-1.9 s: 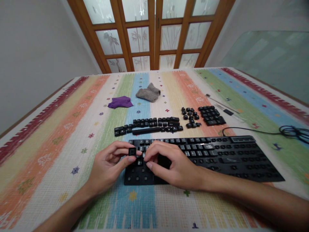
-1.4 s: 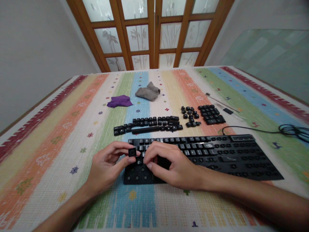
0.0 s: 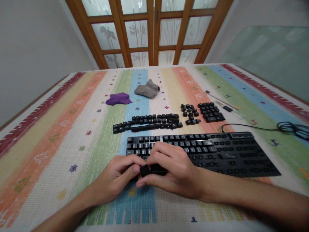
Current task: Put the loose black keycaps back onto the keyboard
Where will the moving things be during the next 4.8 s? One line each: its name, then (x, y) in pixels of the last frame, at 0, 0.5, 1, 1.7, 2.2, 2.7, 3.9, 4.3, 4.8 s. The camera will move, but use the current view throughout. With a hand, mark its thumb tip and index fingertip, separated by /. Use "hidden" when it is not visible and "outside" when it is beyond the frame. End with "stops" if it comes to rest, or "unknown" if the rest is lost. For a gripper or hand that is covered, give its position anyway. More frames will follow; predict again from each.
black keycap: (144, 170) (144, 169) (144, 169) (145, 164) (144, 157) (142, 160) (143, 160) (143, 159) hidden
left hand: (144, 167)/(147, 175) (143, 166)/(145, 174) (144, 165)/(144, 176) (139, 159)/(140, 173) (138, 165)/(139, 158) (139, 164)/(142, 157) (140, 162)/(144, 158) stops
right hand: (138, 189)/(145, 170) (137, 187)/(146, 170) (137, 187)/(146, 170) (141, 172)/(147, 167) (142, 167)/(141, 165) (142, 168)/(140, 166) (146, 163)/(146, 159) (147, 163)/(146, 160) (148, 162)/(153, 166)

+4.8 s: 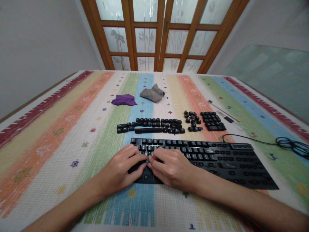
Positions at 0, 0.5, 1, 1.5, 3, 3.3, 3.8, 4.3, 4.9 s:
black keycap: (138, 121) (138, 121) (137, 119) (136, 119) (150, 162) (151, 162) hidden hidden hidden
left hand: (143, 162)/(149, 161) (145, 164)/(144, 168) (144, 163)/(149, 162) (136, 161)/(140, 161) (144, 170)/(152, 168) (143, 167)/(148, 165) (143, 166)/(148, 164) (144, 172)/(155, 168) (144, 172)/(155, 168)
right hand: (151, 164)/(154, 168) (149, 173)/(155, 173) (138, 118)/(138, 119) (135, 117)/(135, 119) (152, 165)/(152, 167) (155, 167)/(155, 171) (156, 165)/(155, 169) (160, 165)/(155, 169) (158, 166)/(154, 167)

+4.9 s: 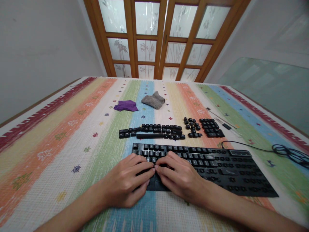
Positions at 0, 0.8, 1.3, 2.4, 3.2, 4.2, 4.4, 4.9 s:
black keycap: (143, 126) (143, 126) hidden (162, 160) (162, 167) (161, 165) hidden hidden
left hand: (147, 178)/(158, 174) (148, 173)/(157, 171) (142, 163)/(151, 153) (149, 168)/(154, 164) (153, 178)/(162, 173) (152, 177)/(163, 171) (156, 177)/(162, 171) (156, 179)/(165, 172)
right hand: (161, 172)/(156, 173) (157, 167)/(156, 168) (143, 123)/(143, 124) (164, 162)/(164, 160) (163, 171)/(164, 171) (164, 173)/(163, 172) (160, 177)/(162, 172) (170, 173)/(164, 167)

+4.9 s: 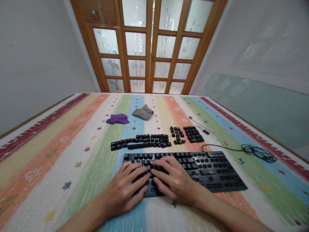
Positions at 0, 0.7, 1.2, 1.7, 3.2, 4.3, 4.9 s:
black keycap: (138, 137) (138, 137) (138, 137) (138, 137) (138, 137) hidden (156, 170)
left hand: (144, 184)/(152, 177) (142, 185)/(151, 175) (139, 188)/(148, 177) (133, 176)/(146, 177) (132, 174)/(139, 168) (136, 172)/(144, 168) (137, 174)/(146, 171)
right hand: (156, 177)/(151, 173) (160, 164)/(156, 164) (166, 162)/(173, 177) (169, 158)/(175, 173) (152, 149)/(152, 151) (137, 136)/(134, 131) (160, 175)/(158, 171)

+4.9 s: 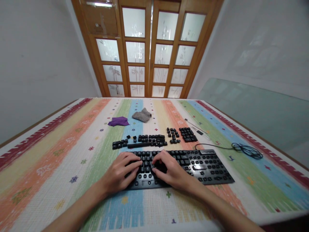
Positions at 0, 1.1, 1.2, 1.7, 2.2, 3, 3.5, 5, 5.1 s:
left hand: (136, 168)/(143, 165) (144, 171)/(152, 167) (146, 172)/(152, 168) (149, 175)/(155, 171) (151, 181)/(154, 172) (149, 182)/(153, 173) (149, 180)/(154, 173) (135, 162)/(142, 157) (138, 165)/(144, 160)
right hand: (156, 169)/(154, 166) (156, 171)/(153, 167) (155, 170)/(153, 169) (157, 171)/(152, 171) (161, 167)/(154, 169) (136, 136)/(135, 135) (133, 137)/(134, 134) (139, 134)/(142, 135) (143, 135)/(146, 136)

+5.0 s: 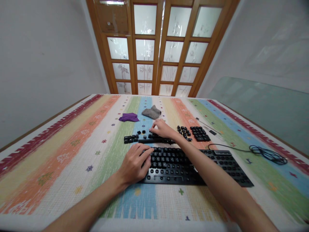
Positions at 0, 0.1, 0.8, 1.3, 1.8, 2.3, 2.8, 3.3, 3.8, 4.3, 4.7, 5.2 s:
black keycap: (151, 131) (155, 131) (171, 166) (170, 165) hidden hidden hidden hidden hidden hidden hidden hidden
left hand: (149, 156)/(155, 151) (151, 159)/(157, 154) (162, 178)/(171, 176) (163, 176)/(172, 172) (164, 175)/(173, 171) (164, 176)/(172, 169) (165, 175)/(172, 166) (163, 173)/(170, 163) (160, 167)/(166, 158) (162, 174)/(171, 167) stops
right hand: (150, 130)/(152, 131) (155, 131)/(157, 132) (174, 165)/(174, 167) (172, 166)/(171, 167) (172, 166)/(169, 167) (174, 164)/(169, 164) (173, 166)/(170, 164) (172, 167)/(169, 165) (172, 167)/(168, 165) (173, 166)/(168, 166) (171, 168)/(169, 170) (203, 144)/(198, 148)

